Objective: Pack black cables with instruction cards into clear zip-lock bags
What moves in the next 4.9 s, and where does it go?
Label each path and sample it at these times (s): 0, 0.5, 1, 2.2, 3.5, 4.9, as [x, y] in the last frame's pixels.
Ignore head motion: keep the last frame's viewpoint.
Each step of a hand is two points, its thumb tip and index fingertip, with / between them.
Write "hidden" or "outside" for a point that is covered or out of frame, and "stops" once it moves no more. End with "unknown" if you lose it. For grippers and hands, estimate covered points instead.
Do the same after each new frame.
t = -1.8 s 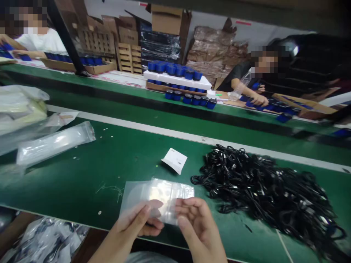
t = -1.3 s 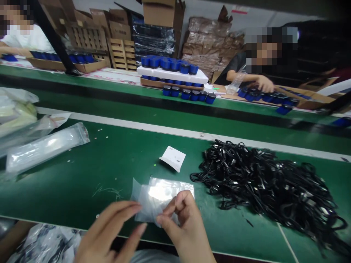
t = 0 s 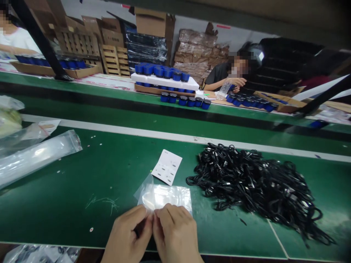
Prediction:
white folded instruction card: [167, 167] [164, 165] [162, 162] [165, 161] [166, 158] [153, 231]
left hand: [149, 214]/[143, 235] [144, 210]/[143, 225] [145, 212]/[144, 228] [145, 215]/[141, 229] [143, 204]/[145, 216] [142, 211]/[142, 225]
right hand: [162, 211]/[157, 224] [167, 182]/[161, 165] [161, 156]/[164, 154] [157, 162]/[161, 163] [176, 160]/[172, 167] [166, 228]/[155, 231]

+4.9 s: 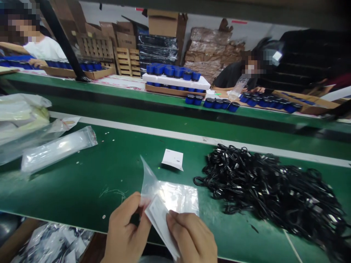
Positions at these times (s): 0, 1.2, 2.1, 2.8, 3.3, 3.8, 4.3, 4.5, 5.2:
clear zip-lock bag: [151, 186] [149, 201] [148, 195] [155, 199] [161, 203] [163, 225] [163, 219] [165, 223] [162, 227]
white folded instruction card: [161, 222] [146, 200] [148, 193] [154, 198] [159, 201] [161, 226] [162, 224] [164, 228] [162, 232]
coiled black cable: hidden hidden [167, 215] [174, 219] [165, 208] [160, 228] [159, 225] [160, 226] [157, 229]
left hand: [150, 204]/[150, 217] [163, 213]/[159, 228] [158, 204]/[158, 215] [159, 222]/[165, 228] [164, 229]/[170, 238] [168, 238]/[170, 207] [171, 208]/[166, 213] [168, 204]/[166, 210] [155, 206]/[155, 214]
right hand: [173, 222]/[162, 224] [171, 212]/[161, 209] [173, 214]/[168, 231] [178, 236]/[164, 226] [172, 214]/[175, 215] [174, 222]/[168, 211] [173, 220]/[173, 209] [176, 205]/[178, 215] [175, 208]/[179, 221]

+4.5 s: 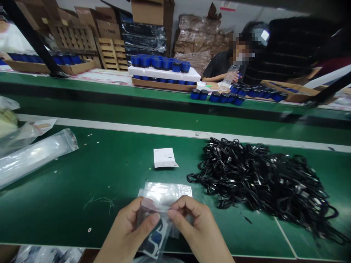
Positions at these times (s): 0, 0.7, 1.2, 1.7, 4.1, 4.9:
clear zip-lock bag: [156, 231] [152, 237] [156, 241] [156, 236] hidden hidden
white folded instruction card: [155, 237] [153, 243] [156, 247] [156, 246] hidden hidden
coiled black cable: [151, 235] [147, 240] [152, 243] [154, 241] hidden hidden
stack of clear zip-lock bags: [168, 197] [168, 197] [168, 197] [168, 197] [161, 201] [162, 198]
left hand: [158, 210]/[157, 215] [144, 214]/[146, 221] [146, 219]/[146, 232] [152, 223]/[158, 222] [128, 254]/[133, 250] [140, 202]/[144, 208]
right hand: [168, 210]/[170, 219] [166, 215]/[171, 227] [167, 220]/[170, 232] [164, 219]/[161, 233] [167, 220]/[154, 212] [179, 201]/[178, 188]

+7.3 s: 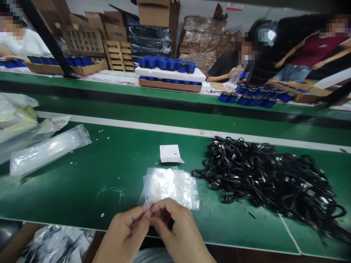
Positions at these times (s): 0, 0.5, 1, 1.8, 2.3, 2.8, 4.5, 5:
clear zip-lock bag: [151, 196] [152, 203] [151, 198] [147, 187] [134, 171] [134, 165] [146, 208] [147, 199]
white folded instruction card: [171, 154] [171, 154] [171, 154] [174, 151] [153, 195] [151, 203] [143, 207] [146, 198]
left hand: [153, 212]/[159, 219] [154, 211]/[152, 231] [149, 216]/[147, 236] [142, 198]/[140, 220] [131, 179]/[136, 182] [133, 181]/[139, 192] unknown
right hand: [155, 219]/[150, 215] [158, 217]/[156, 210] [162, 213]/[159, 224] [170, 159]/[165, 140] [159, 206]/[148, 210] [147, 207]/[163, 176] [167, 210]/[165, 203] [173, 193]/[166, 187]

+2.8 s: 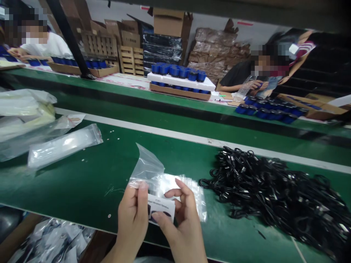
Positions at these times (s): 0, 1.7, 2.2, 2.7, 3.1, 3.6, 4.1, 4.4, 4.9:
clear zip-lock bag: [146, 168] [154, 214] [155, 204] [156, 195] [158, 195] [158, 195] [157, 193] [157, 192] [155, 196]
white folded instruction card: [160, 209] [151, 212] [153, 203] [155, 195] [158, 195] [158, 194] [158, 193] [154, 190] [154, 193]
coiled black cable: hidden hidden hidden [250, 210] [247, 215] [229, 219] [181, 214] [175, 214] [171, 211]
right hand: [156, 213]/[172, 182] [174, 218]/[173, 211] [180, 201]/[173, 194] [260, 193]/[250, 191] [254, 217]/[247, 212] [236, 228]/[230, 227] [190, 225]/[177, 211] [184, 221]/[175, 216] [183, 217]/[173, 216]

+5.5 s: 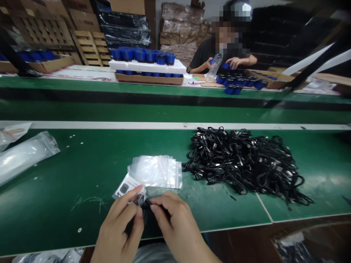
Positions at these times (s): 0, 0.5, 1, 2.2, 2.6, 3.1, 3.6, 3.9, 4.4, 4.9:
clear zip-lock bag: [131, 191] [129, 192] [133, 199] [145, 221] [146, 224] [147, 223] [147, 224] [148, 228] [150, 213] [151, 217]
white folded instruction card: [129, 190] [127, 190] [130, 196] [144, 225] [146, 227] [147, 226] [147, 227] [148, 231] [151, 225] [151, 233]
coiled black cable: [146, 202] [146, 203] [140, 207] [141, 224] [143, 224] [145, 226] [145, 226] [147, 229] [149, 217] [151, 229]
left hand: [137, 211]/[141, 215] [138, 214]/[143, 219] [141, 222]/[146, 230] [139, 205]/[142, 212] [137, 208]/[142, 219] [133, 207]/[139, 210] [135, 209]/[141, 211] [137, 212]/[139, 218] [151, 211]/[157, 204] [148, 208]/[158, 214]
right hand: [156, 204]/[147, 206] [148, 214]/[140, 204] [154, 217]/[136, 219] [161, 206]/[163, 216] [166, 206]/[168, 218] [167, 206]/[169, 217] [163, 207]/[160, 215] [163, 209]/[163, 221] [154, 202]/[152, 206] [155, 210]/[152, 214]

